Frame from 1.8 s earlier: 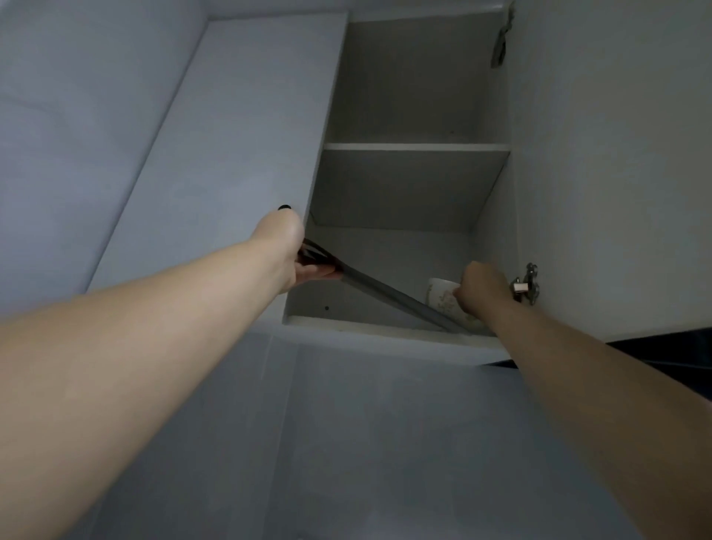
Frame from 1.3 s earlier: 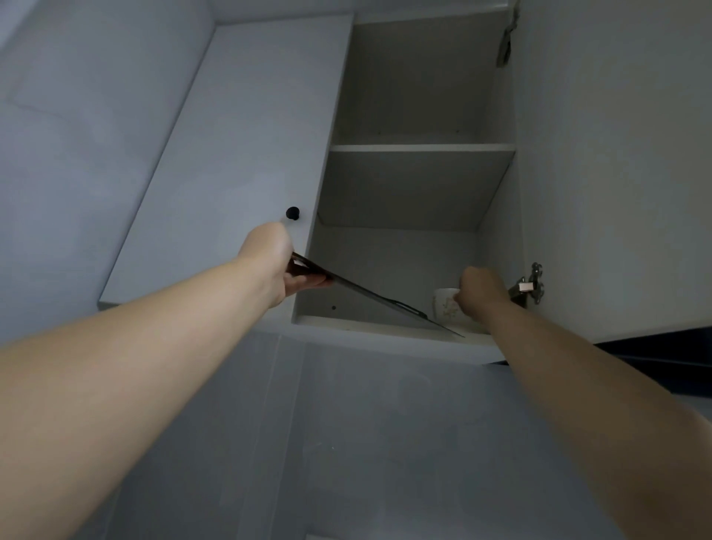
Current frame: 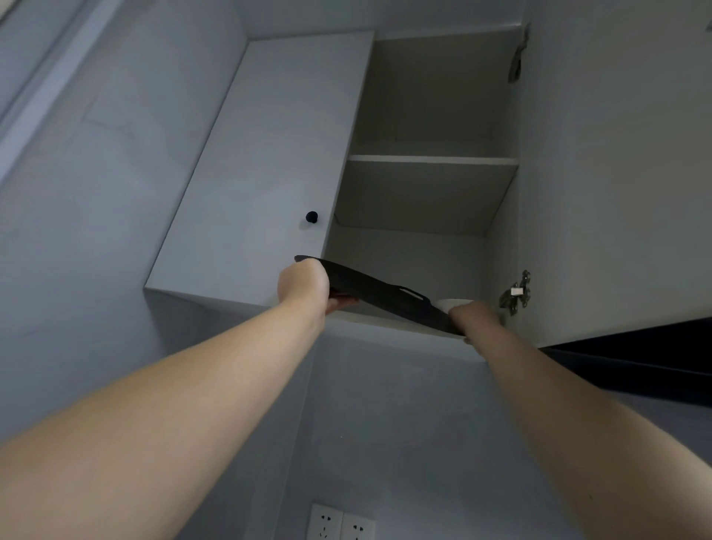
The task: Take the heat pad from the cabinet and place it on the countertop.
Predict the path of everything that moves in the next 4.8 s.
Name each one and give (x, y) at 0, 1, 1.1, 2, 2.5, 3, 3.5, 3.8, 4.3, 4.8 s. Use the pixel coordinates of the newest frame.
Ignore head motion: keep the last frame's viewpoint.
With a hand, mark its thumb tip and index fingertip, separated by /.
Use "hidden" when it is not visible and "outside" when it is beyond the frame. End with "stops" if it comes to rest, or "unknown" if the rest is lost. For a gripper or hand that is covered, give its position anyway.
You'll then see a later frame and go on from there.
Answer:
round black two-handled heat pad: (380, 295) (399, 526) outside hidden hidden hidden hidden hidden hidden hidden
left hand: (323, 284)/(330, 268) outside/(306, 532) outside unknown
right hand: (456, 309)/(457, 311) outside outside unknown

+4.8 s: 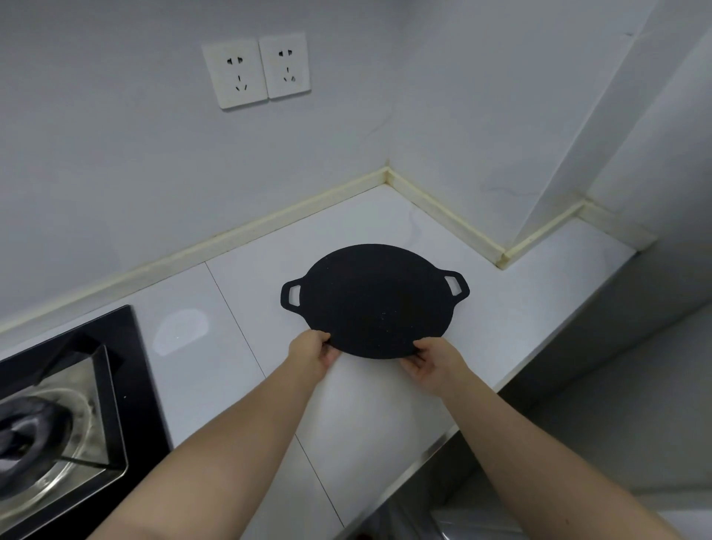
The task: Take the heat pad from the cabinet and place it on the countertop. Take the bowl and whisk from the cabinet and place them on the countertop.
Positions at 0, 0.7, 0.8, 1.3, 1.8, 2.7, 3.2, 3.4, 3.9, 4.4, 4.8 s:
left hand: (329, 343)/(333, 326) (321, 352)/(325, 343) (319, 351)/(323, 345) (316, 364)/(327, 357) (167, 476)/(192, 447) unknown
right hand: (411, 349)/(410, 338) (420, 353)/(421, 352) (419, 355)/(421, 354) (398, 371)/(392, 370) (251, 445)/(243, 442) unknown

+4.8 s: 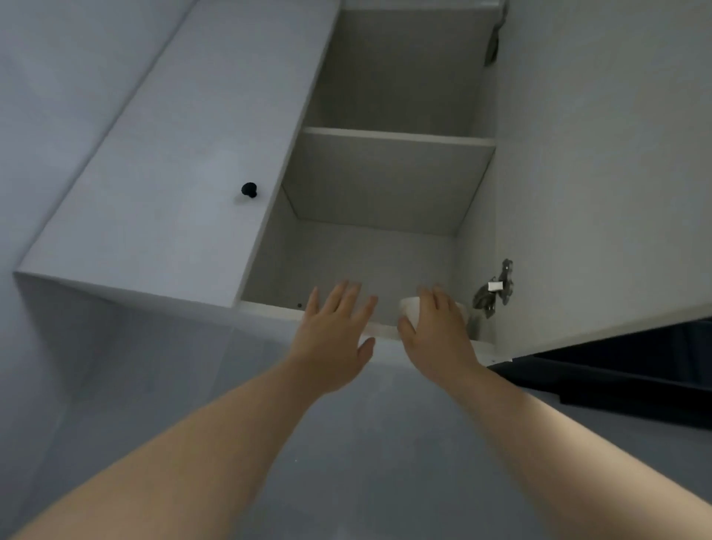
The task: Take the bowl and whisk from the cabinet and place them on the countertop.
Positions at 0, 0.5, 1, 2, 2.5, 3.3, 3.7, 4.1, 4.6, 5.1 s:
white floral bowl: (423, 312) (420, 311) (388, 290) (360, 278) (367, 285) (362, 276) (357, 276) (364, 323) (424, 404) outside
wire whisk with wooden handle: hidden hidden hidden (411, 330) (415, 329) (407, 283) (412, 264) (418, 279) (544, 372) outside
left hand: (372, 330)/(373, 285) (383, 297)/(379, 259) (355, 255)/(350, 275) (336, 253)/(343, 272) (343, 257)/(346, 279) (340, 247)/(344, 264) (328, 242)/(333, 261) (331, 276)/(337, 298) (395, 340)/(400, 367) outside
right hand: (402, 315)/(417, 285) (419, 306)/(426, 301) (390, 288)/(395, 281) (414, 258)/(411, 265) (418, 329)/(426, 331) (420, 301)/(420, 310) (424, 281)/(424, 298) (434, 299)/(433, 310) (571, 399)/(549, 397) outside

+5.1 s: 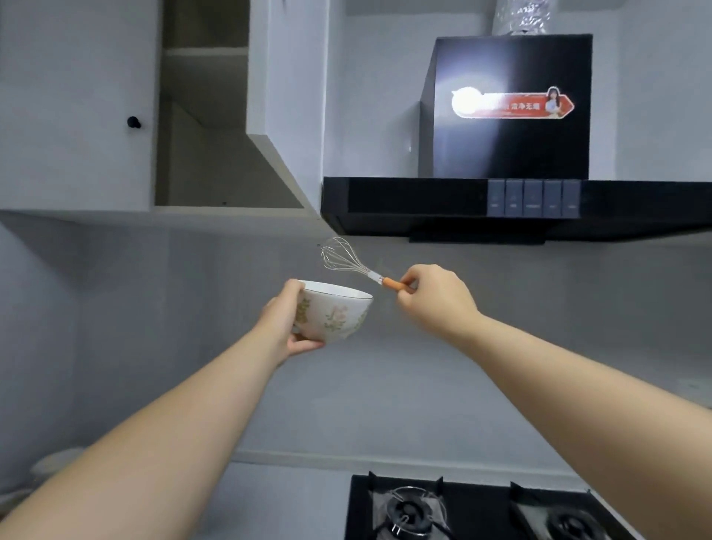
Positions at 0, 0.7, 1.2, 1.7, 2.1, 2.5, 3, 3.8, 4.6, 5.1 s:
white floral bowl: (332, 311) (560, 407) (642, 456) outside outside outside outside outside outside outside
wire whisk with wooden handle: (375, 276) (679, 411) outside outside outside outside outside outside outside outside
left hand: (308, 287)/(309, 292) (556, 397)/(546, 392) (630, 445)/(630, 439) (710, 481)/(710, 476) outside outside (708, 488)/outside (702, 503)/(709, 513) outside/(708, 513) outside
right hand: (407, 288)/(400, 290) (704, 411)/(706, 415) outside outside outside outside outside outside outside outside

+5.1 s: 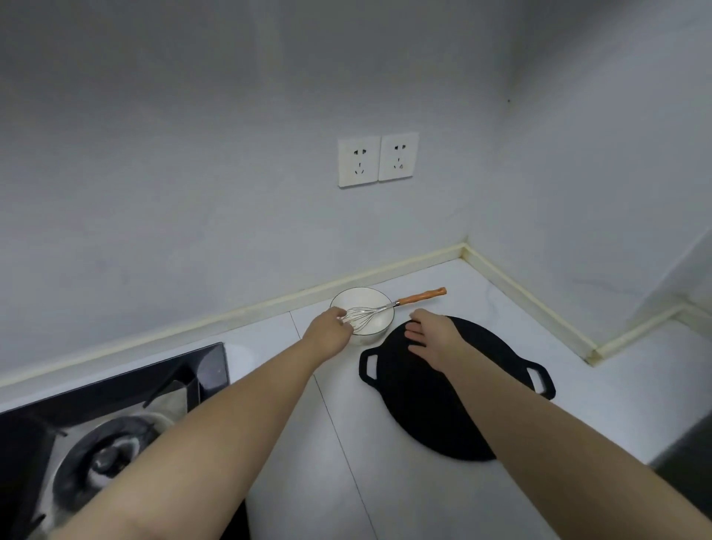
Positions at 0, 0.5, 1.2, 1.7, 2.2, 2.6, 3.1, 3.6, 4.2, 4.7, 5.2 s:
left hand: (347, 325)/(343, 312) (231, 333)/(227, 266) unknown
right hand: (410, 316)/(409, 319) (309, 309)/(317, 269) unknown

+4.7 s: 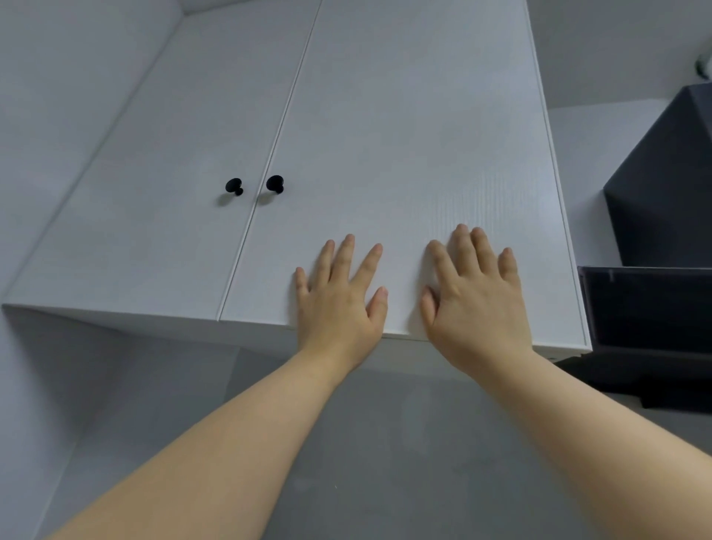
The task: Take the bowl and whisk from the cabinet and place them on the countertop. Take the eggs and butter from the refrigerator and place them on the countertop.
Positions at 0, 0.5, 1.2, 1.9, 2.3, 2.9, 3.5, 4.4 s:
white cabinet door with black knob: (406, 150) (403, 153) (469, 198) hidden hidden hidden hidden hidden
left hand: (381, 288)/(375, 241) (391, 316)/(383, 262) outside unknown
right hand: (429, 286)/(441, 252) (433, 310)/(438, 262) outside unknown

